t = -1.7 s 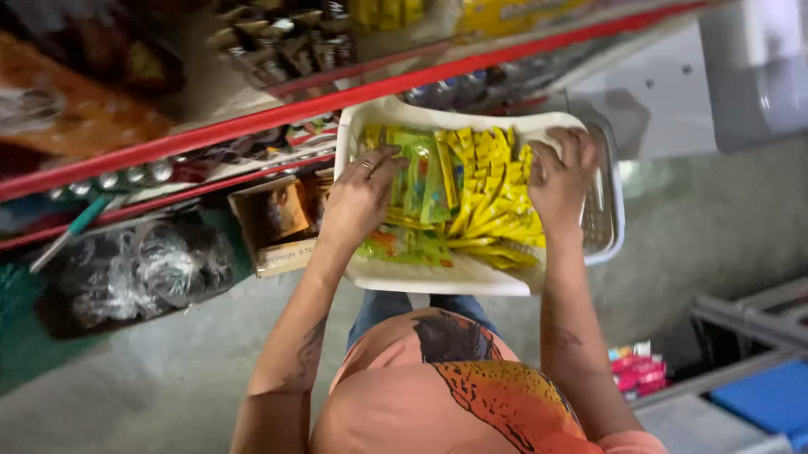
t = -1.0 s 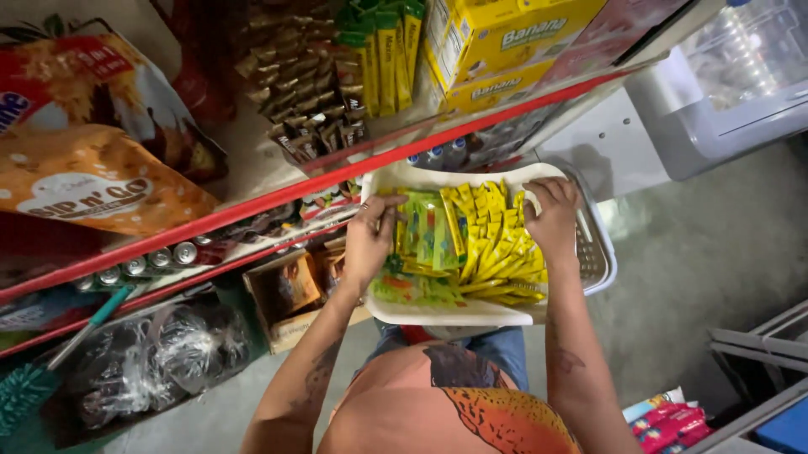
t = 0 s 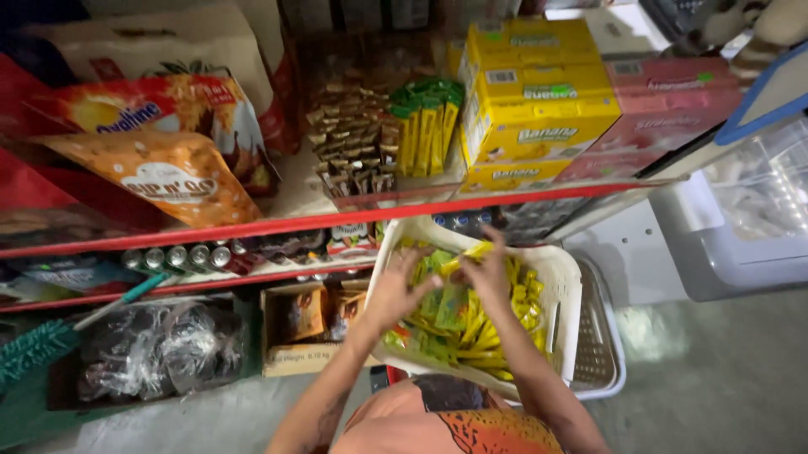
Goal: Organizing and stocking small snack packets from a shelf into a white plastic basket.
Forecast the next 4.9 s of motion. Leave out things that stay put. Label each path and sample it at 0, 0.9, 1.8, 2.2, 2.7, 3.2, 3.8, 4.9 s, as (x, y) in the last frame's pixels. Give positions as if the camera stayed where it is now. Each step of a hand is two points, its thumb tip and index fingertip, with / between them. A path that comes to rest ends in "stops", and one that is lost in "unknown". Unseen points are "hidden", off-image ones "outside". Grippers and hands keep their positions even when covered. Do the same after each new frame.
white plastic basket: (475, 303) (487, 304) (443, 284) (461, 281) (457, 281) stops
yellow stick packet with green tip: (465, 259) (454, 272) (389, 270) (413, 263) (417, 254) (424, 206) (431, 144) (435, 144)
left hand: (438, 279)/(428, 249) (413, 277)/(421, 255) (365, 297)/(362, 278) (379, 290)/(383, 261) (380, 280)/(379, 252) (406, 215)/(407, 175) (435, 182)/(421, 151) (429, 152)/(435, 151)
right hand: (456, 258)/(481, 229) (553, 313)/(587, 299) (525, 271)/(533, 261) (545, 266)/(553, 257) (540, 261)/(556, 243) (449, 230)/(444, 215) (419, 135)/(430, 126) (436, 123)/(421, 134)

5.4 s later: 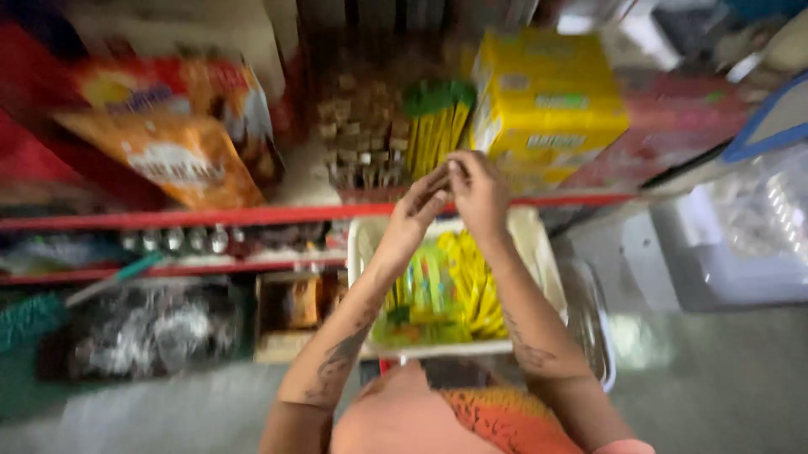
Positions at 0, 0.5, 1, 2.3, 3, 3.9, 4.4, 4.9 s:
white plastic basket: (454, 282) (454, 282) (454, 282) (454, 282) (450, 294) (464, 295) (477, 298) (478, 298)
left hand: (442, 193)/(444, 167) (426, 293)/(420, 289) (417, 280)/(422, 278) (462, 149)/(456, 139) (385, 279)/(370, 255) (401, 326)/(374, 289) (401, 295)/(377, 263) (439, 281)/(450, 264)
right hand: (449, 167)/(450, 160) (447, 298)/(448, 295) (460, 271)/(458, 268) (466, 241)/(461, 235) (528, 243)/(535, 227) (536, 244)/(551, 230) (538, 246)/(545, 230) (440, 249)/(443, 249)

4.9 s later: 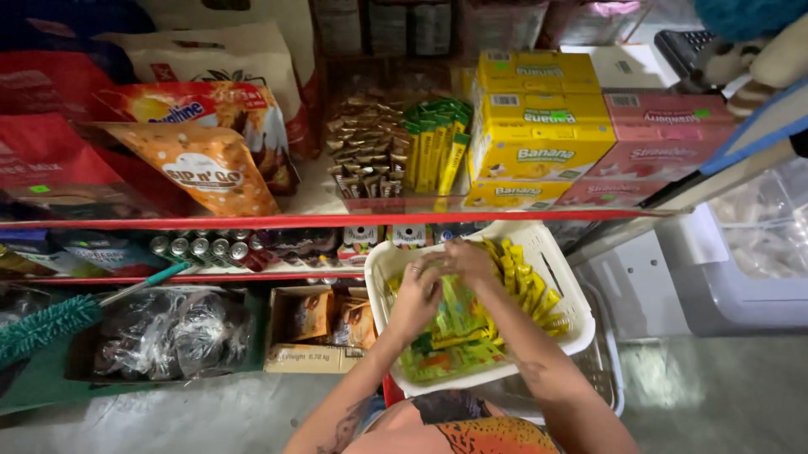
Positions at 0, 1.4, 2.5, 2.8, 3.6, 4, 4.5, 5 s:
left hand: (439, 285)/(449, 268) (446, 148)/(449, 148) (436, 144)/(460, 154) (440, 144)/(462, 155) (446, 277)/(449, 269) (440, 294)/(443, 286) (444, 267)/(446, 254) (446, 244)/(434, 244)
right hand: (444, 257)/(449, 256) (446, 163)/(448, 171) (449, 179)/(452, 177) (447, 176)/(450, 176) (463, 270)/(459, 266) (467, 302)/(460, 287) (515, 242)/(508, 234) (461, 272)/(472, 251)

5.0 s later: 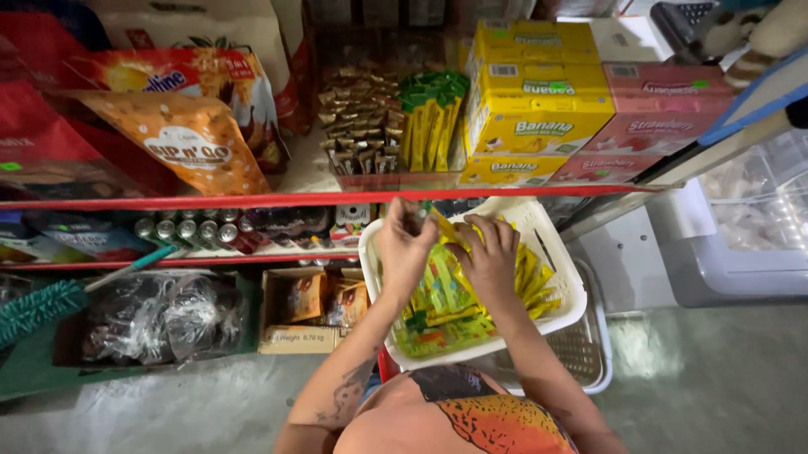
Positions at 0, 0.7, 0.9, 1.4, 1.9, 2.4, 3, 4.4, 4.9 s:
yellow stick packet with green tip: (446, 228) (429, 134) (427, 128) (430, 124) (434, 122) (436, 123) hidden hidden hidden
yellow stick packet with green tip: hidden hidden hidden hidden hidden hidden hidden (472, 244) (437, 139)
left hand: (433, 218)/(421, 218) (432, 143)/(423, 137) (424, 128)/(447, 133) (418, 119)/(447, 126) (421, 127)/(439, 132) (428, 129)/(439, 132) (445, 214)/(453, 192) (472, 254)/(468, 238) (437, 168)/(423, 151)
right hand: (449, 247)/(461, 225) (437, 139)/(439, 144) (440, 128)/(434, 146) (444, 147)/(439, 142) (433, 167)/(435, 156) (426, 168)/(431, 155) (471, 192)/(468, 185) (466, 262)/(467, 247) (431, 152)/(445, 148)

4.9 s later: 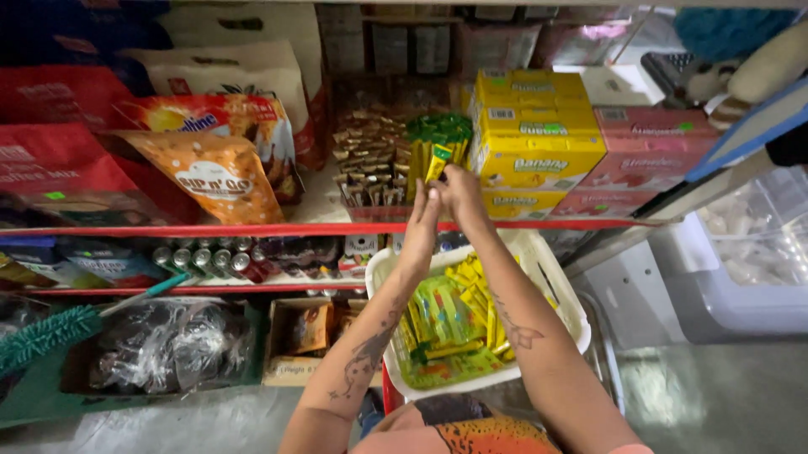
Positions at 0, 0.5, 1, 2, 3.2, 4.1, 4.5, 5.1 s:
yellow stick packet with green tip: hidden hidden hidden hidden (455, 198) (433, 164) stops
left hand: (435, 194)/(423, 180) (423, 174)/(436, 174) (422, 172)/(434, 173) (440, 290)/(444, 285) (455, 227)/(442, 195) (413, 171)/(436, 169) (420, 172)/(434, 174) (418, 172)/(440, 178)
right hand: (431, 181)/(444, 179) (429, 167)/(426, 176) (439, 183)/(428, 175) (477, 287)/(476, 279) (459, 209)/(461, 192) (423, 175)/(425, 174) (433, 198)/(427, 191) (436, 199)/(438, 201)

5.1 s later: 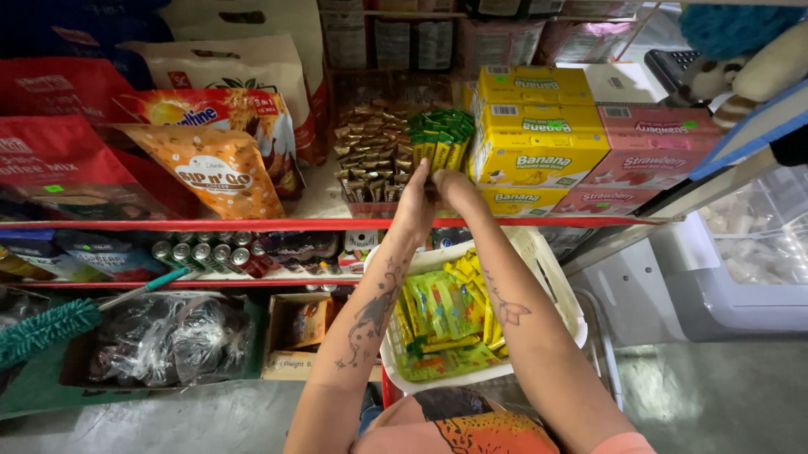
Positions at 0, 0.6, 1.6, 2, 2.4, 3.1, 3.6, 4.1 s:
yellow stick packet with green tip: hidden hidden (467, 261) (465, 225) (459, 174) (458, 162) (454, 172) (454, 172)
left hand: (424, 162)/(446, 168) (444, 270)/(454, 264) (444, 262)/(448, 257) (463, 238)/(459, 234) (465, 180)/(456, 177) (461, 196)/(451, 192) (458, 188)/(448, 195) (469, 258)/(460, 261)
right hand: (440, 191)/(441, 193) (475, 276)/(464, 271) (493, 263)/(492, 262) (477, 244)/(478, 227) (464, 162)/(461, 155) (472, 167)/(465, 151) (480, 230)/(471, 212) (481, 278)/(472, 274)

